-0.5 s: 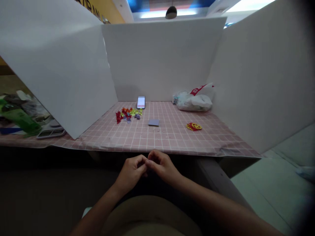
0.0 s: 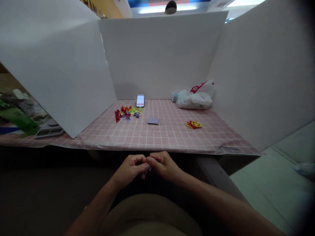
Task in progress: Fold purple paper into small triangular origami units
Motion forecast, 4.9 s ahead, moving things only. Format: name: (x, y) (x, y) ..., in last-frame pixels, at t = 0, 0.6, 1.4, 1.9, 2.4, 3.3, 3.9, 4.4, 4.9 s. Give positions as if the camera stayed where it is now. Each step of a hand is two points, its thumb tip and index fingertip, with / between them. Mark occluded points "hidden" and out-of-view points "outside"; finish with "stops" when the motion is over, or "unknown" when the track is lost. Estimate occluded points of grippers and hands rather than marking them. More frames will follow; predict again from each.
folded purple origami paper: (150, 168) (152, 162) (148, 155) (147, 155) (147, 156) (148, 155) (146, 156) stops
left hand: (151, 166)/(148, 171) (151, 158)/(149, 168) (147, 154)/(149, 164) (145, 154)/(147, 164) (146, 154)/(147, 163) (148, 159)/(148, 158) (148, 161)/(148, 160) (144, 156)/(146, 158) (144, 157)/(145, 159)
right hand: (146, 159)/(155, 169) (150, 150)/(155, 163) (153, 148)/(153, 161) (147, 156)/(149, 158) (147, 154)/(149, 159) (149, 155)/(150, 159) (148, 157)/(148, 161) (146, 159)/(147, 158) (148, 157)/(147, 158)

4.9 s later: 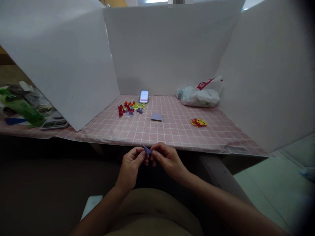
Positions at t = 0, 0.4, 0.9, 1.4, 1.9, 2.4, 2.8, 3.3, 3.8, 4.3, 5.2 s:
folded purple origami paper: (148, 151) (150, 152) (150, 152) (153, 161) (150, 157) (148, 153) (148, 152) (147, 156) stops
left hand: (147, 152)/(149, 154) (150, 154)/(151, 155) (149, 154)/(149, 156) (154, 160)/(153, 164) (155, 160)/(154, 165) (149, 156)/(146, 163) (149, 156)/(146, 154) (147, 157)/(146, 156) (146, 156)/(148, 157) stops
right hand: (151, 153)/(151, 154) (151, 154)/(152, 156) (150, 155)/(152, 158) (150, 155)/(154, 160) (151, 154)/(156, 163) (149, 155)/(154, 163) (150, 155)/(153, 162) (151, 154)/(150, 158) (150, 155)/(150, 158) (150, 158)/(151, 161) (150, 160)/(152, 162)

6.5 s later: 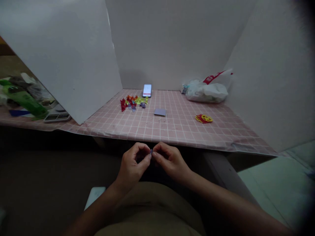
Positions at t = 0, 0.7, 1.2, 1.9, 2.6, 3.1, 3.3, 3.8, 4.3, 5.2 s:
right hand: (153, 153)/(154, 158) (156, 148)/(157, 153) (153, 151)/(155, 156) (152, 152)/(154, 156) (152, 153)/(152, 154) (154, 150)/(153, 153) stops

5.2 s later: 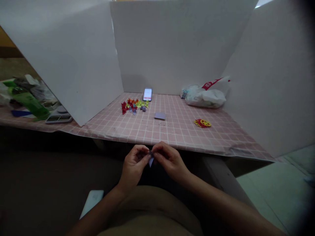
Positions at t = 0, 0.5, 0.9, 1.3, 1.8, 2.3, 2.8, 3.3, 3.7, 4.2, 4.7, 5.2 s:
folded purple origami paper: (151, 159) (151, 162) (151, 164) (151, 166) (151, 165) (151, 167) (151, 167) (152, 166) (152, 165) (152, 161) (150, 158) (148, 156)
left hand: (151, 155)/(149, 152) (152, 158)/(150, 157) (152, 160)/(150, 159) (152, 161)/(152, 163) (150, 161)/(148, 159) (151, 164)/(151, 162) (150, 166)/(151, 160) (150, 165)/(151, 162) (150, 165)/(151, 158) (152, 166)/(153, 165) (151, 162)/(151, 161) (148, 160)/(148, 158)
right hand: (154, 154)/(153, 155) (153, 154)/(153, 157) (154, 158)/(153, 161) (155, 160)/(154, 163) (153, 162)/(151, 163) (153, 163)/(152, 166) (153, 163)/(151, 167) (154, 161)/(153, 164) (154, 160)/(153, 163) (152, 157)/(153, 162) (152, 156)/(153, 157) (151, 158)/(152, 157)

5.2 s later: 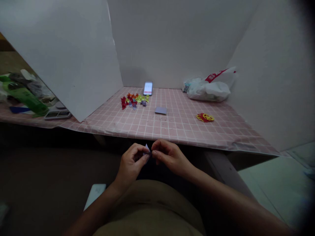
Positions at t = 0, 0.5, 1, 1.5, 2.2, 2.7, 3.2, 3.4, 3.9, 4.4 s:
left hand: (148, 155)/(149, 153) (149, 155)/(149, 152) (148, 153)/(147, 152) (149, 155)/(147, 153) (153, 157)/(150, 152) (148, 153)/(150, 152) (147, 151)/(147, 152) (146, 152)/(142, 147) (149, 156)/(145, 151) (146, 155)/(149, 153)
right hand: (152, 153)/(152, 152) (152, 154)/(151, 152) (151, 152)/(151, 155) (151, 153)/(152, 155) (153, 154)/(153, 157) (152, 154)/(154, 158) (156, 151)/(156, 156) (155, 151)/(155, 156) (152, 154)/(152, 158) (152, 153)/(153, 159)

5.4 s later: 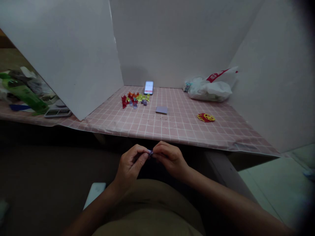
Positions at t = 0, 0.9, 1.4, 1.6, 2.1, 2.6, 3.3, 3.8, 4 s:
left hand: (146, 154)/(151, 155) (147, 156)/(152, 155) (149, 158)/(154, 156) (150, 158)/(155, 157) (147, 157)/(151, 156) (144, 150)/(146, 149) (146, 152)/(147, 152) stops

